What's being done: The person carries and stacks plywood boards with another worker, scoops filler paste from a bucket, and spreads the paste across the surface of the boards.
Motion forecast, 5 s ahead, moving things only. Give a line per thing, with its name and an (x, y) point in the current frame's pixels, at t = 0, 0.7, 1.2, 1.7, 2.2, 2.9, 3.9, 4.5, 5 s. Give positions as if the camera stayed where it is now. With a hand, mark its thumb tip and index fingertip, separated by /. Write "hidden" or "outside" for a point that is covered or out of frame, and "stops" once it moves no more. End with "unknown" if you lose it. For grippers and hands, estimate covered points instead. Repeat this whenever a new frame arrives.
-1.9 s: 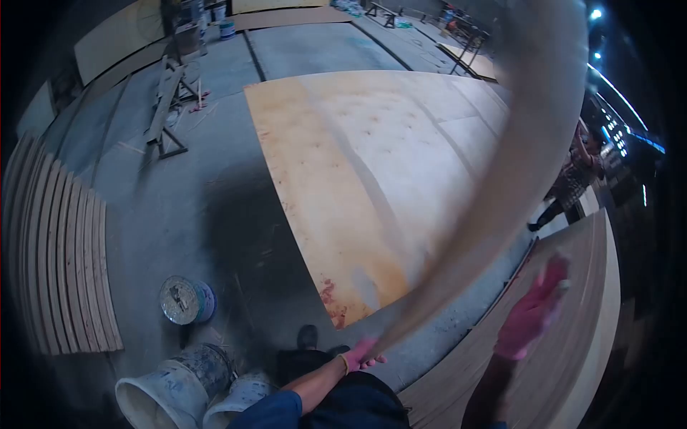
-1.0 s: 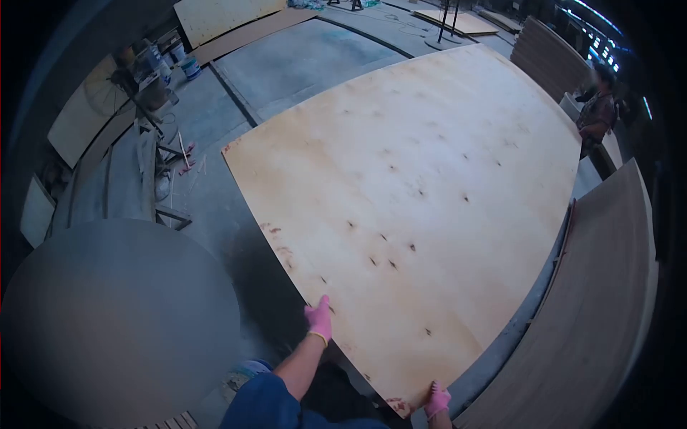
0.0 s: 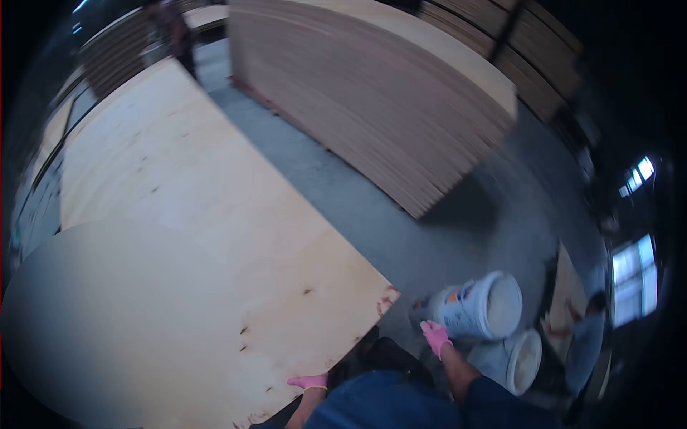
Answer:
large plywood sheet with knots: (188, 236) (146, 293) stops
putty scraper: hidden hidden (480, 303) (477, 307) (474, 313) (470, 314) (500, 291) (260, 408) outside
left hand: (285, 375)/(301, 359) (544, 302)/(551, 293) (556, 268)/(553, 271) (493, 288)/(487, 294) (493, 294)/(487, 300) (495, 304)/(490, 305) (463, 304)/(453, 305) outside outside
right hand: (422, 324)/(425, 323) (506, 315)/(501, 314) (482, 300)/(482, 304) (477, 306)/(481, 309) (483, 316)/(479, 322) (469, 314)/(467, 315) (505, 292)/(499, 288) (273, 407)/(249, 407) outside

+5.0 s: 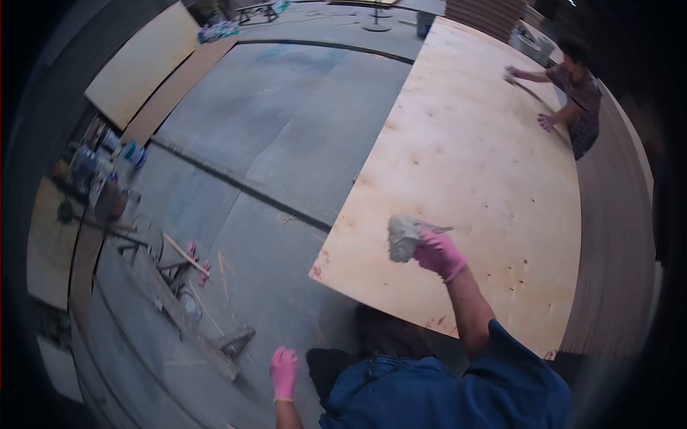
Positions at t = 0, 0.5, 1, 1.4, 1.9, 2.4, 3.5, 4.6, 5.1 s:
putty scraper: (410, 236) (359, 245) (405, 304) (504, 248) (479, 240) (425, 217) (412, 126) (488, 137) (408, 85)
left hand: (289, 353)/(289, 347) (244, 253)/(243, 247) (357, 195)/(368, 184) (451, 164)/(462, 152) (455, 163)/(466, 151) (435, 112)/(445, 106) (426, 89)/(435, 84) (457, 80)/(463, 74) (448, 64)/(456, 63)
right hand: (421, 234)/(402, 224) (367, 250)/(361, 239) (413, 312)/(418, 302) (511, 254)/(512, 247) (481, 234)/(484, 243) (422, 217)/(425, 222) (415, 124)/(414, 133) (490, 134)/(494, 143) (406, 84)/(410, 86)

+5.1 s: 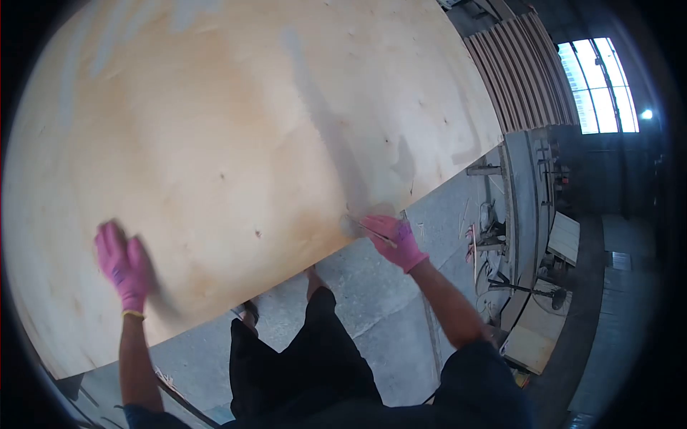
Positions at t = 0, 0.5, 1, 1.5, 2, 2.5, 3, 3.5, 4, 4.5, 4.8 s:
putty scraper: (362, 227) (191, 254) (129, 284) (51, 143) (92, 322) (73, 363) hidden hidden hidden hidden hidden
left hand: (129, 241)/(108, 225) (76, 311)/(61, 313) (62, 305)/(44, 290) unknown
right hand: (365, 231)/(362, 220) (198, 249)/(204, 231) (126, 279)/(131, 260) (44, 138)/(58, 122) (97, 327)/(89, 316) (72, 366)/(73, 358) unknown

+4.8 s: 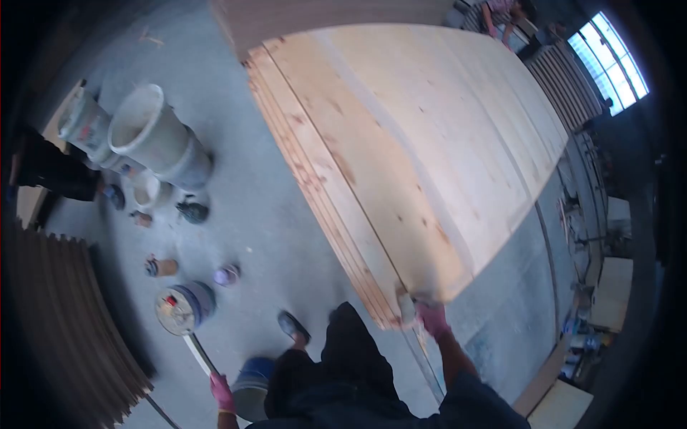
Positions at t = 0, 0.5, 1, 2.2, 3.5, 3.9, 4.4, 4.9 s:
putty scraper: (410, 307) (299, 103) outside outside outside outside outside outside
left hand: (215, 371)/(218, 369) (171, 159)/(173, 163) (129, 60)/(127, 66) (143, 2)/(142, 7) outside outside outside outside
right hand: (417, 306)/(415, 303) (289, 111)/(292, 106) outside outside outside outside outside outside

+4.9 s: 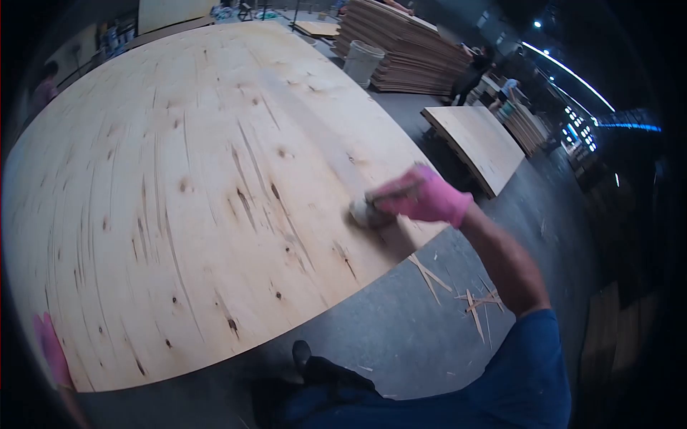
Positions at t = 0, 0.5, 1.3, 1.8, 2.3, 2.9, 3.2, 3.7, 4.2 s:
putty scraper: (376, 203) (307, 189) (246, 193) (107, 331) (79, 303) (78, 393) (161, 304) (205, 198) (33, 235)
left hand: (46, 319)/(36, 315) (41, 316)/(30, 299) unknown
right hand: (384, 203)/(372, 198) (311, 182)/(307, 176) (249, 195)/(249, 189) (103, 331)/(106, 319) (76, 307)/(81, 292) (73, 392)/(76, 381) (151, 301)/(161, 268) (202, 197)/(210, 196) (26, 226)/(34, 217)

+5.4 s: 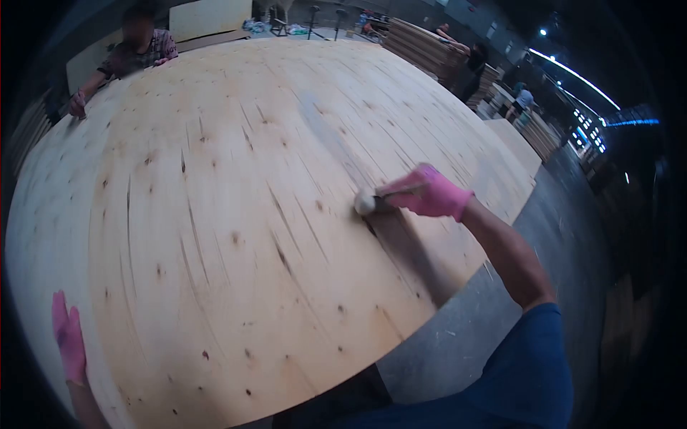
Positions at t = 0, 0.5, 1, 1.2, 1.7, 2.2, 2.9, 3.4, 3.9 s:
putty scraper: (376, 198) (418, 269) (219, 388) (189, 320) (136, 411) (93, 154) (77, 264) (94, 337) hidden
left hand: (71, 311)/(59, 295) (59, 332)/(48, 321) (58, 342)/(46, 319) unknown
right hand: (396, 201)/(385, 192) (431, 272)/(420, 260) (212, 387)/(213, 369) (178, 309)/(196, 302) (134, 415)/(135, 401) (89, 144)/(96, 145) (78, 269)/(80, 260) (91, 341)/(94, 328) unknown

